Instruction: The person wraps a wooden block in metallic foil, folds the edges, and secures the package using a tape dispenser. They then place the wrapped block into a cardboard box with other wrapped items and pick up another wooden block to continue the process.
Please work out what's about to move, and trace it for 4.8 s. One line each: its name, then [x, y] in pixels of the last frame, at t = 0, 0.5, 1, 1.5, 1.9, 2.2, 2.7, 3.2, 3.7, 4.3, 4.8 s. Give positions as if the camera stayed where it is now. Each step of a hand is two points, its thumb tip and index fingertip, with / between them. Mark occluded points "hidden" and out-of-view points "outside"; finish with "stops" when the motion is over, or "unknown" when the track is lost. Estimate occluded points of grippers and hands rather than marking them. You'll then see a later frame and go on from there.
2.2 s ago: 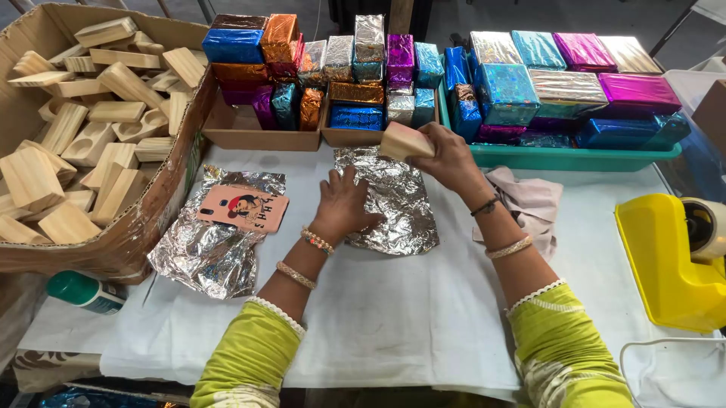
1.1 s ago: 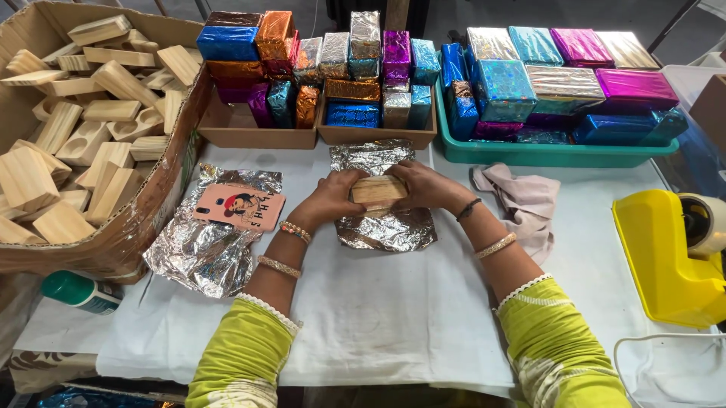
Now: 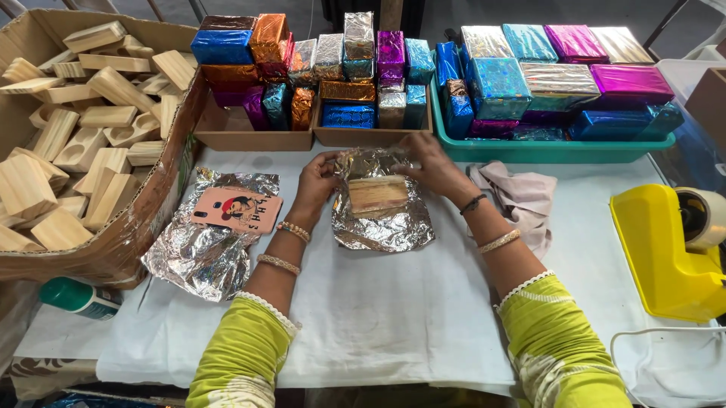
left hand: [344, 179]/[344, 157] [338, 191]/[348, 182] [342, 210]/[351, 199] [334, 192]/[333, 193] [368, 214]/[377, 185] [369, 215]/[375, 185] [368, 215]/[371, 179] [365, 217]/[367, 171] [337, 193]/[341, 181] [376, 209]/[369, 172] [367, 213]/[367, 177]
right hand: [392, 171]/[403, 141] [399, 167]/[400, 153] [402, 204]/[399, 190] [403, 206]/[394, 194] [406, 208]/[393, 193] [408, 209]/[401, 198] [406, 177]/[420, 174] [389, 210]/[373, 177] [390, 211]/[372, 177] [387, 209]/[375, 174] [401, 211]/[376, 174]

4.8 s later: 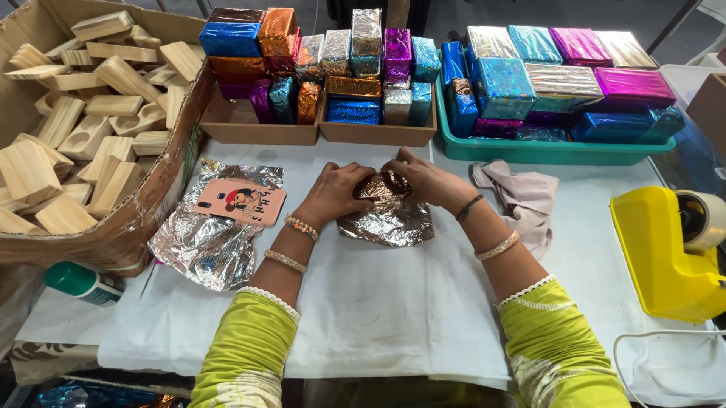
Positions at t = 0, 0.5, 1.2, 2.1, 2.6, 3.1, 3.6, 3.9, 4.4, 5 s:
copper and silver foil sheet: [386, 209] [389, 205] [386, 193] [386, 192] [377, 193] stops
left hand: [372, 208]/[373, 172] [372, 209]/[372, 173] [375, 205]/[372, 174] [372, 205]/[371, 174] [359, 192]/[366, 177] [372, 201]/[372, 175] [361, 188]/[372, 173] [359, 195]/[373, 172] [363, 181]/[355, 175] [362, 179]/[357, 174]
right hand: [406, 207]/[383, 169] [432, 199]/[410, 167] [371, 229]/[387, 220] [369, 236]/[381, 211] [375, 197]/[377, 187] [392, 195]/[391, 190] [391, 181]/[391, 172] [395, 179]/[393, 171] [394, 177]/[394, 171] [389, 176]/[393, 170]

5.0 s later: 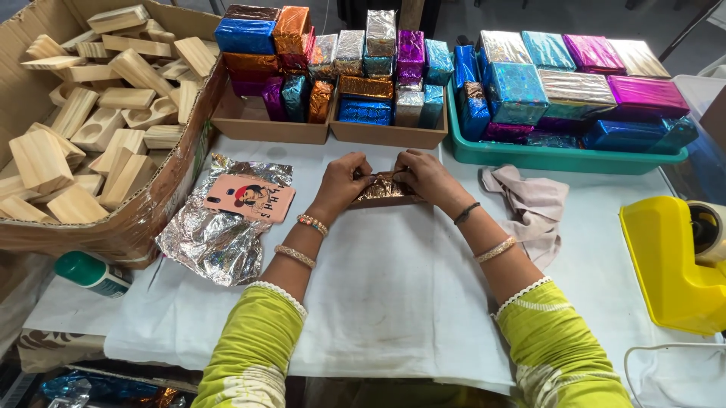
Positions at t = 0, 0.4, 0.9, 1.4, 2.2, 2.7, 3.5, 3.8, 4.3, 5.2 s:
copper and silver foil sheet: [385, 188] [387, 189] [401, 190] stops
left hand: [370, 178]/[365, 173] [366, 173]/[370, 169] [388, 188]/[394, 179] [387, 211]/[382, 173] [385, 210]/[383, 176] stops
right hand: [397, 175]/[401, 170] [395, 168]/[398, 168] [395, 169]/[399, 168] [404, 163]/[410, 165] [468, 138]/[479, 140] [714, 263]/[724, 265] outside outside outside outside

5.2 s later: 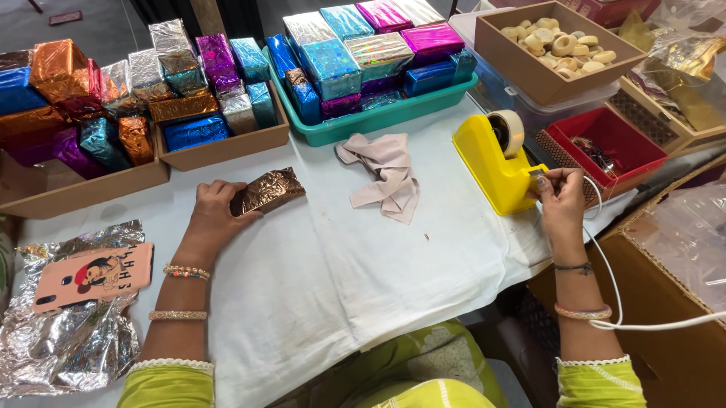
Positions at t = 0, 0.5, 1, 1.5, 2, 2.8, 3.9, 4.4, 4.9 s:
strip of clear tape: [540, 180] [539, 180] [521, 197] [276, 176] [240, 179] [249, 177] [254, 186] hidden hidden
left hand: [259, 218]/[244, 186] [260, 218]/[244, 187] [263, 217]/[247, 187] [265, 218]/[242, 181] [265, 218]/[232, 174] [263, 216]/[236, 182] [262, 215]/[238, 184] [264, 215]/[241, 183] [265, 220]/[239, 173]
right hand: [539, 177]/[549, 174] [539, 178]/[548, 181] [527, 189]/[536, 194] [278, 174]/[283, 166] [244, 177]/[239, 166] [253, 180]/[243, 170] [265, 181]/[261, 176] [262, 187]/[264, 180] [278, 152]/[289, 152]

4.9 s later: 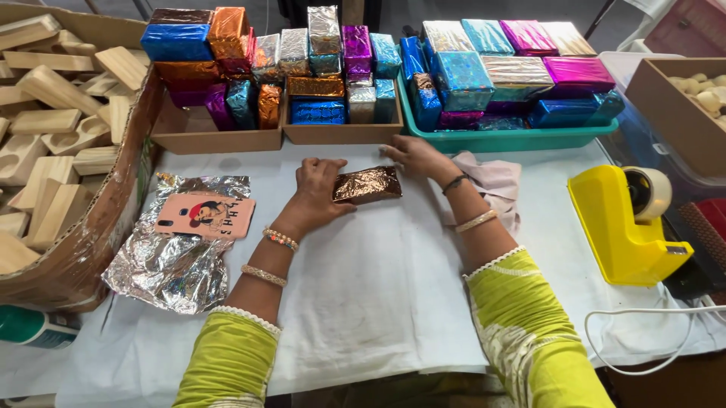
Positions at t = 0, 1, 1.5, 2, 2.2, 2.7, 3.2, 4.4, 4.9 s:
copper and silver foil sheet: [366, 185] [365, 143] [363, 153] [366, 160] stops
left hand: [354, 211]/[345, 161] [357, 177]/[330, 143] [364, 146]/[352, 122] [363, 135]/[360, 121] [366, 135]/[361, 119] [367, 136]/[362, 119] [372, 140]/[364, 117] [369, 137]/[365, 122] [355, 126]/[336, 129]
right hand: [381, 150]/[389, 152] [365, 156]/[367, 118] [364, 164]/[363, 135] [371, 147]/[376, 129] [372, 142]/[378, 127] [374, 132]/[384, 109] [381, 134]/[381, 108] [369, 140]/[373, 121] [370, 144]/[368, 126]

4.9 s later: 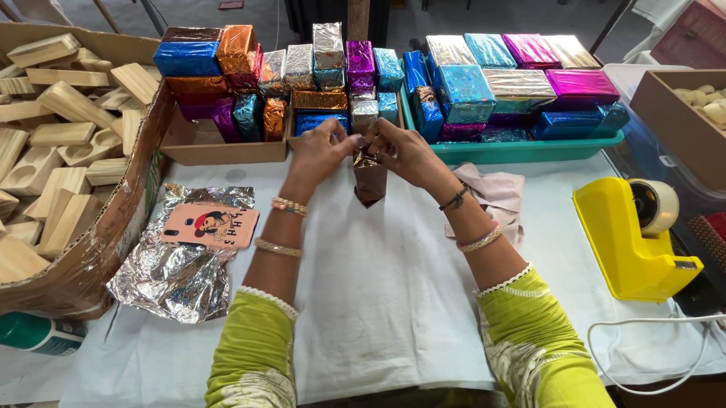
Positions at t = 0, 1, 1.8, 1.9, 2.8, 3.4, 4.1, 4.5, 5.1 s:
left hand: [359, 139]/[341, 142] [365, 154]/[349, 136] [354, 150]/[355, 143] [352, 149]/[352, 144] [360, 156]/[355, 141] [347, 146]/[354, 142] [364, 158]/[361, 145] [351, 136]/[351, 121] [353, 149]/[348, 148]

